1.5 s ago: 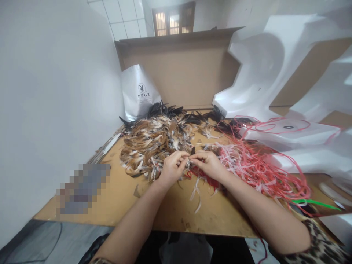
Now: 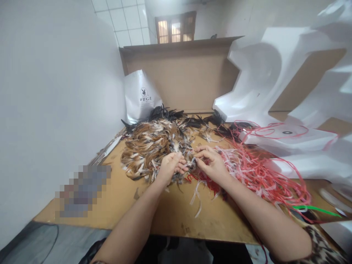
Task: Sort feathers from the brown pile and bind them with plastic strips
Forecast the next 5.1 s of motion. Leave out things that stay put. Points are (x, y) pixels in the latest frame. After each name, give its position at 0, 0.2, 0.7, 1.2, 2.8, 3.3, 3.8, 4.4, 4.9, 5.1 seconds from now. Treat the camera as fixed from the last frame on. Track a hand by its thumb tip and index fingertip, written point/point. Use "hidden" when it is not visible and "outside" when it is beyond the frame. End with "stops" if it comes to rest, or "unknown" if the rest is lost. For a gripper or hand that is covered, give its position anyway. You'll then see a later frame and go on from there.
small bunch of brown and white feathers: (178, 150) (189, 163) (183, 154) (190, 159) (189, 154) (187, 154) (175, 147) (177, 155) (178, 154) (173, 150)
dark curved feather: hidden hidden (194, 147) (189, 153) hidden (217, 128) hidden hidden hidden hidden
left hand: (183, 156)/(184, 160) (193, 167)/(190, 165) (185, 159)/(183, 159) (192, 164)/(192, 162) (185, 158)/(188, 159) (184, 158)/(188, 159) (174, 151)/(177, 153) (178, 155)/(182, 158) (178, 155)/(181, 157) (173, 152)/(177, 154)
right hand: (198, 159)/(195, 159) (197, 161)/(194, 161) (201, 152)/(200, 154) (195, 158)/(197, 160) unknown

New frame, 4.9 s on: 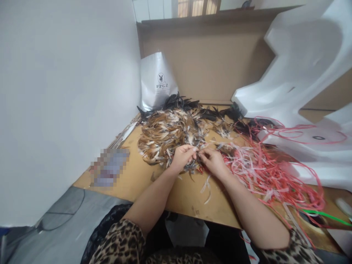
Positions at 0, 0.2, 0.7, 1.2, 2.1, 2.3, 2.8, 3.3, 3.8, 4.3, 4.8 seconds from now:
small bunch of brown and white feathers: (195, 147) (191, 143) (192, 141) (196, 145) (203, 149) (202, 149) (192, 142) (197, 146) (201, 149) (197, 147) (194, 143)
left hand: (196, 148)/(198, 151) (191, 145)/(194, 147) (190, 144)/(193, 146) (194, 147)/(196, 148) (203, 155)/(203, 157) (202, 155)/(202, 155) (192, 146)/(192, 146) (195, 149)/(196, 150) (201, 154)/(200, 155) (196, 149)/(196, 150) (194, 147)/(194, 148)
right hand: (201, 155)/(200, 155) (206, 152)/(203, 149) (196, 164)/(193, 163) (208, 150)/(208, 152) (204, 151)/(203, 153) (203, 152)/(203, 153) (194, 166)/(193, 166) (207, 150)/(206, 153) (203, 152)/(203, 154) (201, 156)/(200, 157) (197, 169)/(197, 171)

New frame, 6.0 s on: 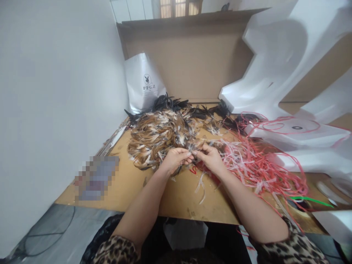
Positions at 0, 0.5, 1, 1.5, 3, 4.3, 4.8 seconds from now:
small bunch of brown and white feathers: (192, 149) (191, 149) (182, 142) (182, 141) (190, 146) (187, 145) (187, 145)
left hand: (191, 154)/(191, 155) (191, 154)/(191, 155) (182, 146)/(181, 147) (182, 146)/(182, 147) (189, 152)/(189, 153) (185, 150)/(187, 150) (187, 150)/(186, 153)
right hand: (194, 153)/(192, 152) (197, 148)/(198, 151) (192, 160)/(192, 160) (202, 148)/(200, 148) (195, 150)/(196, 153) (193, 151)/(192, 150) (188, 155)/(188, 155)

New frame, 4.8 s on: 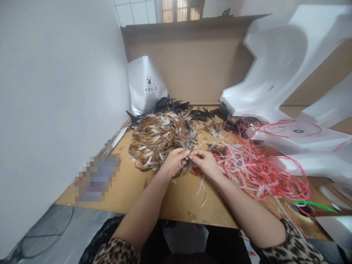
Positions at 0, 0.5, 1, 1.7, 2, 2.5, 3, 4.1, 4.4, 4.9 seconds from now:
small bunch of brown and white feathers: (189, 147) (187, 146) (189, 148) (194, 152) (194, 151) (191, 148) (186, 145) (194, 148) stops
left hand: (189, 152)/(188, 155) (186, 150)/(187, 152) (191, 154)/(191, 156) (196, 158)/(196, 161) (194, 157)/(195, 159) (190, 154)/(193, 155) (186, 151)/(188, 151) (191, 155)/(193, 156) stops
right hand: (190, 157)/(189, 157) (195, 154)/(194, 155) (193, 156)/(192, 158) (196, 153)/(196, 156) (196, 154)/(195, 155) (192, 158)/(193, 154) (199, 154)/(199, 155) (200, 149)/(201, 153) (197, 151)/(198, 154) (197, 150)/(198, 154)

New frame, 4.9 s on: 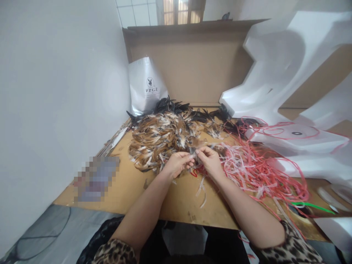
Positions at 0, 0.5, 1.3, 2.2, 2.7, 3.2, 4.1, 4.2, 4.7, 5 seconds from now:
small bunch of brown and white feathers: (194, 150) (186, 144) (185, 141) (192, 150) (187, 141) (192, 147) (194, 148) stops
left hand: (193, 157)/(194, 159) (185, 150)/(186, 150) (183, 148)/(184, 148) (188, 153)/(190, 155) (183, 148)/(183, 149) (190, 152)/(189, 153) (192, 153)/(191, 155) (192, 154)/(192, 155) (194, 156)/(195, 158) (196, 157)/(197, 158)
right hand: (197, 151)/(198, 155) (191, 164)/(195, 167) (201, 154)/(203, 157) (203, 155)/(200, 153) (203, 149)/(205, 152) (197, 151)/(199, 154) (195, 152)/(197, 156) stops

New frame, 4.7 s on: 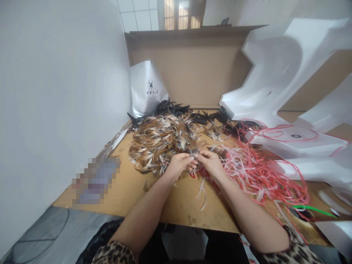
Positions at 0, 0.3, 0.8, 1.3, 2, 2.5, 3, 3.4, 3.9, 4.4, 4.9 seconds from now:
small bunch of brown and white feathers: (194, 151) (195, 152) (193, 149) (185, 146) (188, 146) (192, 152) (194, 153) (191, 149) (190, 149) (192, 151) (192, 151)
left hand: (194, 157)/(196, 160) (196, 159)/(197, 160) (193, 156)/(194, 158) (186, 152)/(187, 153) (189, 155)/(190, 156) (194, 159)/(195, 159) (196, 161)/(196, 162) (191, 157)/(191, 158) (190, 156)/(191, 156) (192, 158)/(194, 158) (194, 160)/(196, 159)
right hand: (196, 156)/(196, 157) (196, 156)/(196, 158) (198, 154)/(197, 154) (199, 158)/(199, 159) (201, 153)/(202, 155) (196, 158)/(197, 158) (197, 158)/(199, 159) (201, 160)/(201, 162) (202, 162)/(202, 164) (199, 155)/(198, 155) (196, 156)/(195, 156)

